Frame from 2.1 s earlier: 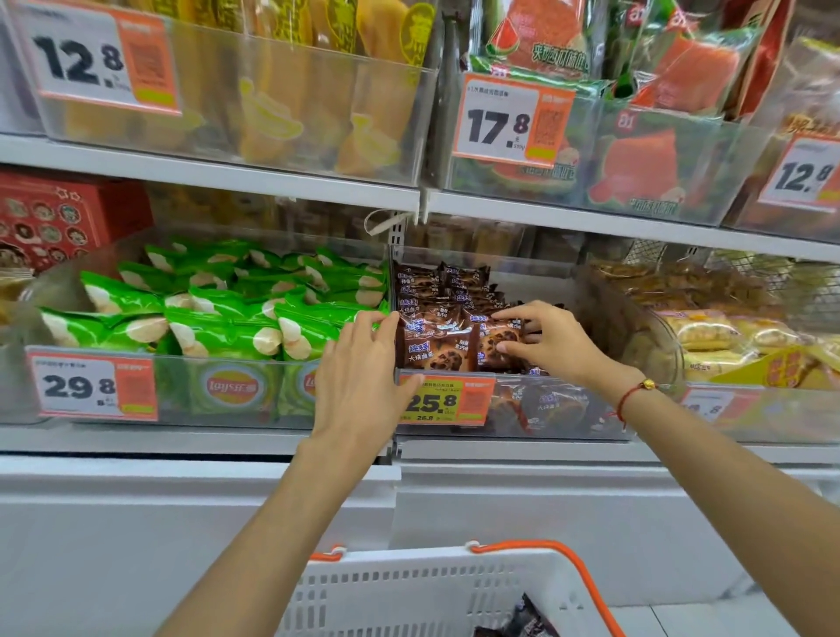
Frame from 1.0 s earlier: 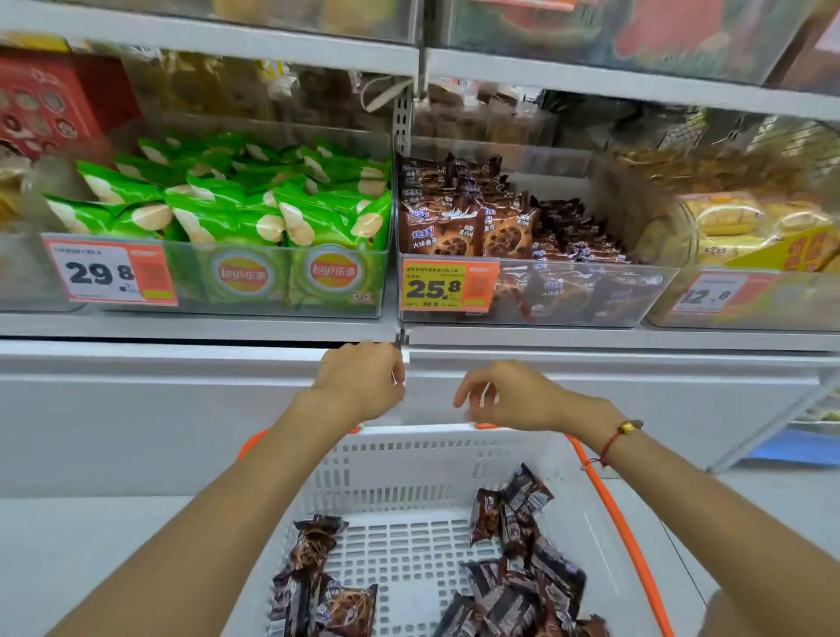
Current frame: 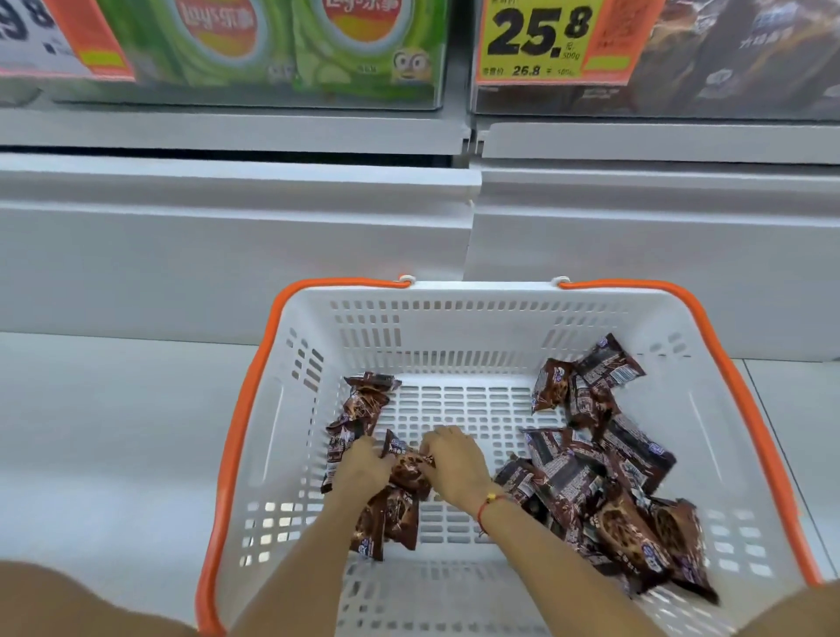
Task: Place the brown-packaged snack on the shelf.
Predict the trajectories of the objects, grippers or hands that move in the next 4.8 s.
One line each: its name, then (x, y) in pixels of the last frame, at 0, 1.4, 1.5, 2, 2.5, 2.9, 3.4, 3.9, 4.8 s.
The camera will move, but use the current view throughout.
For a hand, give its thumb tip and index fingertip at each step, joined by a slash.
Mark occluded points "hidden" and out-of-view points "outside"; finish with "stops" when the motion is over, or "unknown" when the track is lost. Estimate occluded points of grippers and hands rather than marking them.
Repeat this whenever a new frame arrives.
brown cookie packet: (408, 466) outside outside outside outside outside stops
brown cookie packet: (400, 517) (400, 517) (400, 517) (400, 517) (400, 517) (400, 517) (400, 517) (396, 527) (519, 221)
left hand: (393, 456)/(373, 441) outside outside outside outside outside (378, 347)/(383, 363) (361, 503)/(372, 487) (508, 182)/(479, 191)
right hand: (419, 456)/(421, 445) outside outside outside outside outside (441, 403)/(427, 401) (407, 513)/(416, 509) (559, 202)/(565, 195)

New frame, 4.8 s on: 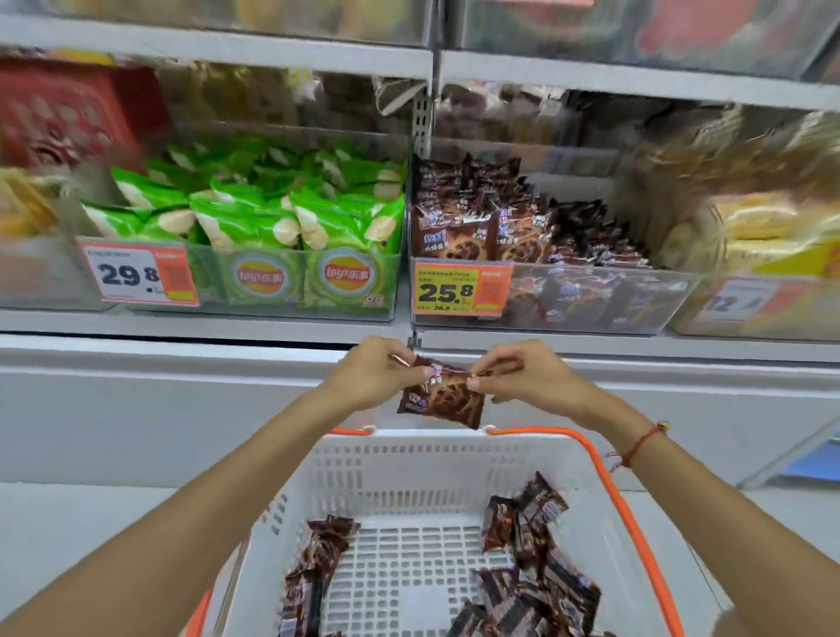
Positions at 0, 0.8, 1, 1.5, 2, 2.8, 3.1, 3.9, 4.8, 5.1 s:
brown cookie packet: (444, 394) (544, 226) (525, 231) (515, 243) (522, 239) stops
brown cookie packet: outside outside outside outside outside outside outside (429, 420) (485, 221) (476, 223)
left hand: (436, 369)/(418, 373) (440, 257)/(414, 190) (440, 254)/(412, 191) (439, 255)/(411, 193) (400, 288)/(396, 251) (306, 597)/(315, 586) outside (419, 439)/(414, 413) (454, 227)/(451, 190) (453, 232)/(458, 197)
right hand: (467, 383)/(470, 379) (549, 221)/(543, 201) (531, 250)/(522, 231) (520, 249)/(514, 233) (510, 266)/(503, 244) outside/(340, 614) outside (442, 409)/(442, 413) (529, 269)/(502, 241) (517, 203)/(504, 188)

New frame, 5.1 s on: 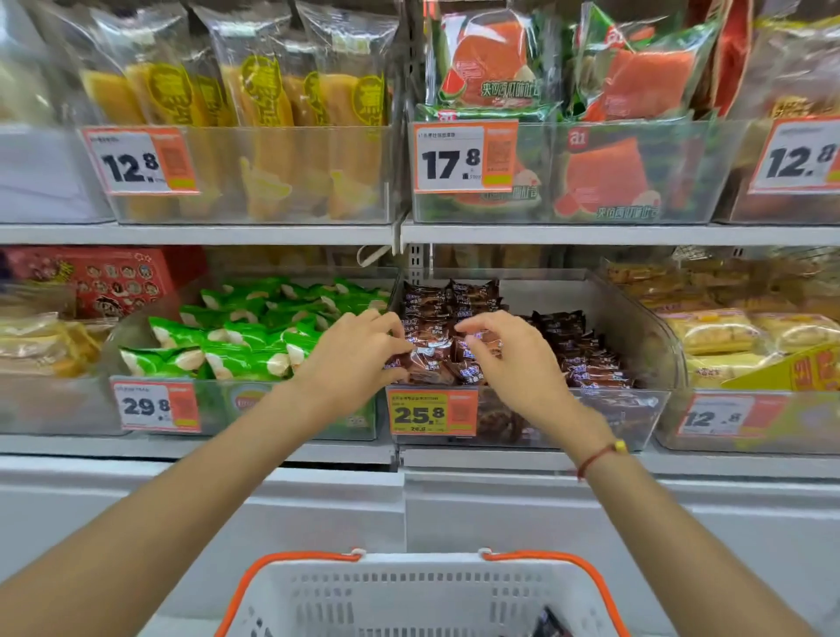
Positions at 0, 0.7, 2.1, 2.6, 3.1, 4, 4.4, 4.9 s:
brown cookie packet: outside outside outside outside outside outside (421, 545) (443, 482)
left hand: (415, 364)/(421, 332) (391, 375)/(404, 367) (415, 415)/(416, 342) (365, 518)/(355, 506) outside outside (405, 483)/(383, 517) (436, 448)/(431, 445)
right hand: (469, 338)/(458, 324) (437, 344)/(431, 339) (429, 395)/(423, 349) (417, 536)/(403, 527) outside outside (436, 519)/(424, 543) (451, 478)/(444, 451)

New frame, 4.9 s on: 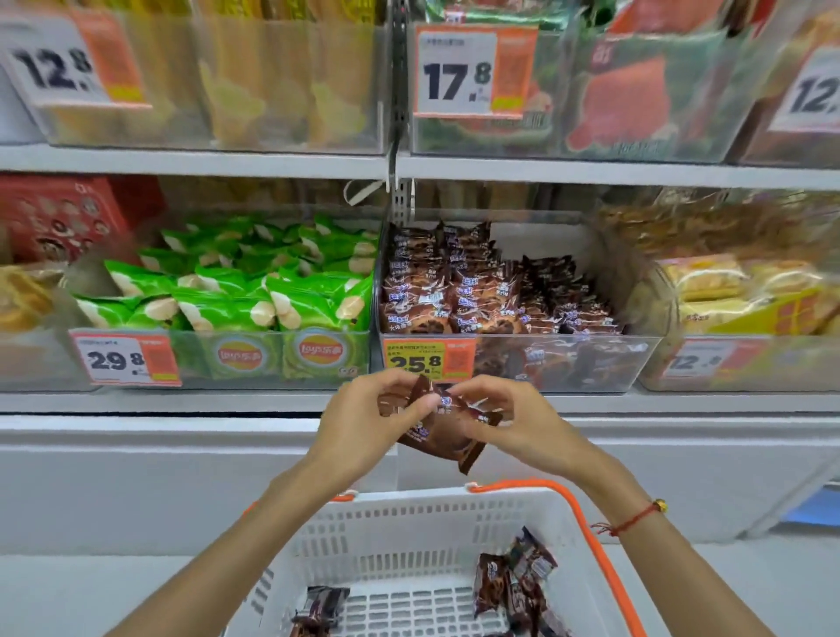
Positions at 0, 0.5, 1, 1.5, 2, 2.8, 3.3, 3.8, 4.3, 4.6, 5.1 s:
brown cookie packet: (446, 426) (509, 274) (519, 231) (509, 234) (507, 236) (515, 239) stops
brown cookie packet: hidden hidden hidden hidden hidden hidden hidden outside outside outside (449, 486)
left hand: (438, 393)/(432, 390) (381, 243)/(375, 254) (376, 242)/(383, 236) (375, 243)/(384, 234) (376, 243)/(385, 230) (377, 243)/(377, 250) (446, 392)/(454, 376) outside outside outside (433, 473)/(441, 475)
right hand: (452, 421)/(444, 395) (524, 268)/(521, 252) (523, 223)/(527, 212) (517, 234)/(507, 214) (502, 233)/(501, 224) (543, 258)/(537, 240) (528, 467)/(514, 458) outside outside outside (465, 464)/(458, 459)

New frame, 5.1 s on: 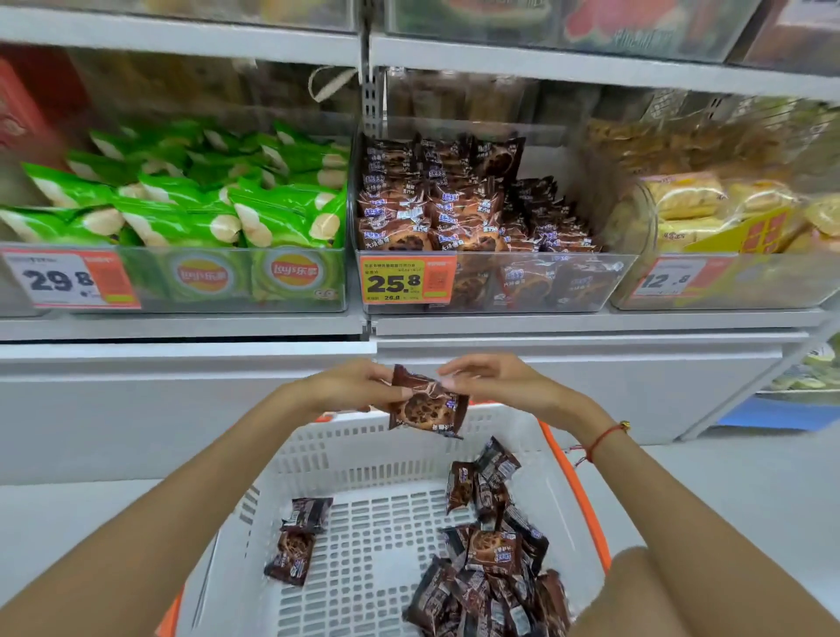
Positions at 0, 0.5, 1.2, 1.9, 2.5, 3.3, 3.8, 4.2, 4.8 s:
brown cookie packet: (428, 403) (446, 342) (538, 187) (492, 161) stops
left hand: (413, 391)/(420, 394) (427, 346)/(426, 338) (372, 161)/(360, 142) (352, 168)/(347, 154) (352, 171)/(349, 153) (359, 165)/(348, 159) (435, 351)/(440, 345) (458, 458)/(454, 465) (484, 456)/(482, 449)
right hand: (445, 381)/(437, 379) (439, 332)/(435, 322) (534, 165)/(547, 163) (483, 162)/(482, 148) (492, 163)/(484, 138) (524, 197)/(516, 175) (504, 415)/(492, 409) (505, 454)/(493, 445) (494, 448)/(496, 446)

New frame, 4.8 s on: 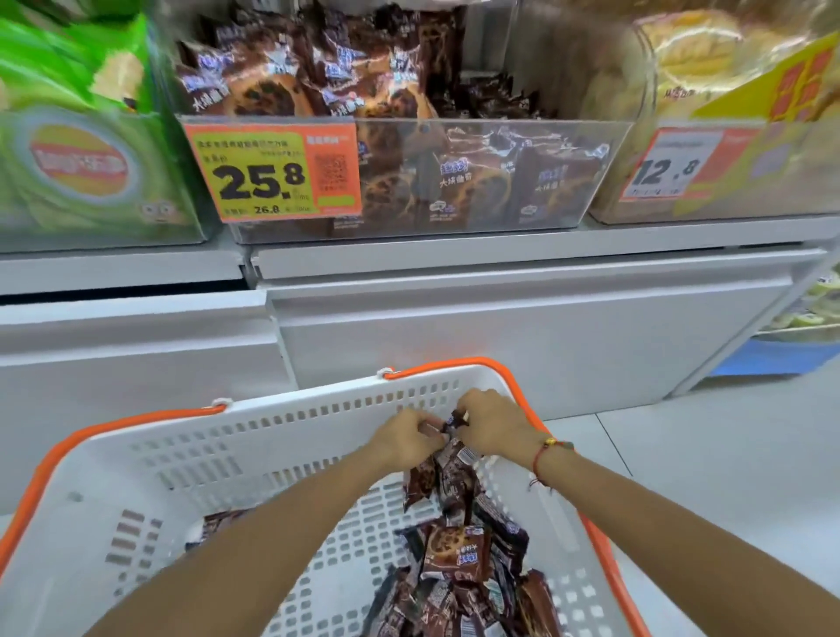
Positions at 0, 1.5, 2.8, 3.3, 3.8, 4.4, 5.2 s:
brown cookie packet: (446, 431) (363, 16) (428, 23) (414, 24) (419, 33) (419, 21) (419, 21)
left hand: (445, 438)/(443, 429) outside (177, 17)/(161, 7) (181, 21)/(166, 12) (183, 20)/(170, 23) (209, 20)/outside (390, 477)/(391, 475)
right hand: (456, 426)/(460, 423) outside (430, 51)/(429, 31) (426, 38)/(407, 13) (431, 56)/(411, 32) (476, 32)/outside (474, 494)/(464, 484)

